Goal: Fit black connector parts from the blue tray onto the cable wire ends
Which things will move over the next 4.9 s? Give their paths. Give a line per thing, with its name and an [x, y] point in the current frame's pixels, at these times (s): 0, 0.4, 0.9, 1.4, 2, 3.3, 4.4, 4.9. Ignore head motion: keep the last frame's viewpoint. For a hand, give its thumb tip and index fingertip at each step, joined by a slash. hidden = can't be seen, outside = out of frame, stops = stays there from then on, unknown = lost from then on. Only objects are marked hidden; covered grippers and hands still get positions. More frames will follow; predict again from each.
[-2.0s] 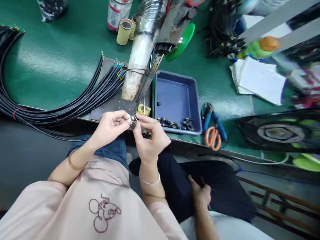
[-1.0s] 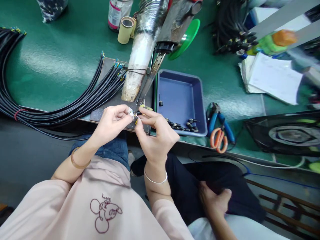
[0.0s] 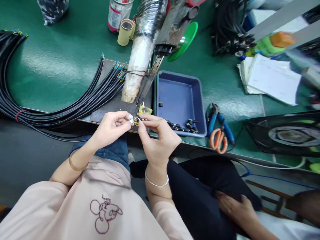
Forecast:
left hand: [133, 124]/[128, 128] [133, 120]/[126, 123] [134, 120]/[128, 124] [135, 125]/[132, 130] [133, 128]/[125, 135] [130, 126]/[126, 131] [131, 118]/[128, 123] [130, 118]/[129, 123]
right hand: [139, 122]/[138, 127] [137, 120]/[136, 125] [139, 120]/[138, 125] [142, 121]/[144, 126] [138, 126]/[143, 131] [163, 133]/[169, 128] [137, 119]/[138, 125] [137, 120]/[136, 125]

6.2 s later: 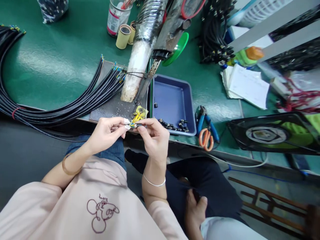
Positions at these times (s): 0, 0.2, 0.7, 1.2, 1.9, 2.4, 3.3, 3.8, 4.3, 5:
small black connector: [138, 125] [138, 125] [137, 126] [135, 121] [135, 115] [137, 113] [138, 121] [138, 127] [133, 129] [135, 124]
left hand: [129, 127]/[130, 131] [129, 128]/[131, 132] [130, 129]/[131, 135] [127, 125]/[126, 126] [132, 119]/[129, 124] [129, 117]/[130, 118] [129, 125]/[129, 128] [132, 126]/[127, 131] [129, 129]/[125, 134] [127, 128]/[127, 130]
right hand: [137, 125]/[135, 124] [137, 125]/[134, 126] [136, 125]/[134, 125] [166, 127]/[172, 123] [136, 121]/[137, 125] [137, 117]/[135, 120] [152, 123]/[152, 122] [138, 126]/[134, 129] [135, 129]/[130, 122] [141, 126]/[142, 126]

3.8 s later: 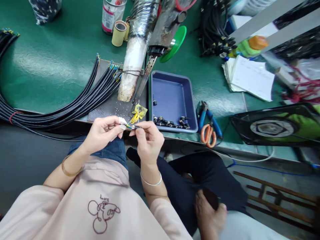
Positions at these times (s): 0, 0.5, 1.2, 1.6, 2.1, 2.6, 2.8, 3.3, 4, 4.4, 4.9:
small black connector: [137, 127] [132, 129] [134, 124] [133, 117] [134, 114] [134, 115] [134, 116] [138, 124] [135, 121] [134, 120] [134, 115]
left hand: [131, 126]/[126, 131] [128, 130]/[124, 135] [126, 129]/[126, 130] [123, 120]/[126, 120] [124, 116]/[128, 117] [124, 118]/[126, 118] [124, 119]/[127, 119] [129, 126]/[132, 129] [126, 125]/[129, 124] [127, 123]/[127, 125] [129, 118]/[128, 120]
right hand: [136, 126]/[133, 129] [134, 129]/[128, 123] [140, 125]/[141, 126] [134, 123]/[134, 127] [134, 119]/[135, 125] [134, 122]/[134, 128] [134, 123]/[133, 129] [138, 120]/[136, 127] [134, 121]/[132, 124] [147, 122]/[148, 118] [135, 122]/[135, 125]

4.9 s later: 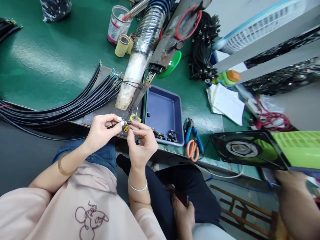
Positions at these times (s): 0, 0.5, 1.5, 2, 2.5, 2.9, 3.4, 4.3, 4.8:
black cable with coloured wire ends: [49, 138] [45, 136] [44, 139] [44, 139] [43, 139] [44, 135] stops
small black connector: [129, 123] [129, 123] [130, 124] [130, 124] [129, 126] [132, 132] [133, 130] [130, 131] [130, 129]
left hand: [124, 125]/[122, 127] [122, 124]/[123, 128] [126, 126]/[123, 128] [125, 125]/[123, 127] [124, 128]/[121, 131] [123, 133]/[128, 136] [125, 133]/[125, 137] [123, 133]/[125, 136] [122, 131]/[123, 134]
right hand: [129, 130]/[129, 133] [128, 127]/[127, 129] [127, 128]/[127, 131] [128, 127]/[127, 131] [127, 131]/[126, 136] [136, 129]/[131, 138] [134, 133]/[136, 126] [130, 129]/[127, 133] [130, 129]/[128, 129]

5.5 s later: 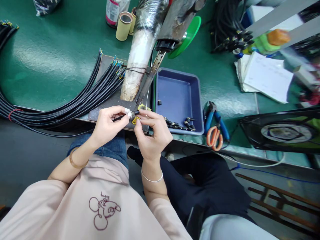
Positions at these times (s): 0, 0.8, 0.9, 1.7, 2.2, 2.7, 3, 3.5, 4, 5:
small black connector: [137, 113] [136, 114] [136, 113] [137, 117] [136, 115] [137, 114] [135, 116] [138, 124] hidden hidden
thin silver solder wire: hidden hidden hidden hidden hidden hidden [144, 102] [142, 109] hidden hidden
left hand: [130, 117]/[130, 119] [131, 117]/[129, 119] [130, 117]/[129, 118] [133, 122]/[132, 125] [134, 120]/[132, 121] [131, 117]/[132, 118] [130, 120]/[131, 123] [129, 126]/[132, 131] [121, 149]/[124, 146] [132, 99]/[122, 65]
right hand: [137, 120]/[136, 123] [136, 121]/[134, 124] [136, 119]/[134, 123] [137, 121]/[136, 123] [136, 120]/[135, 124] [135, 118]/[134, 122] [134, 123]/[134, 128] [146, 126]/[146, 127] unknown

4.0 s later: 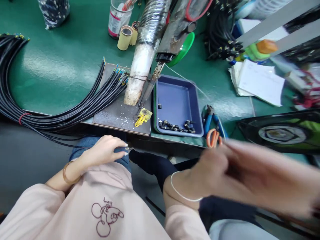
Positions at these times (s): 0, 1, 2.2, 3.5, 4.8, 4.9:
thin silver solder wire: hidden hidden [169, 86] [158, 98] stops
left hand: [125, 151]/[128, 149] [136, 103]/[125, 72] [99, 114]/[100, 106] [138, 127]/[133, 131] [140, 127]/[129, 130] [140, 127]/[129, 129]

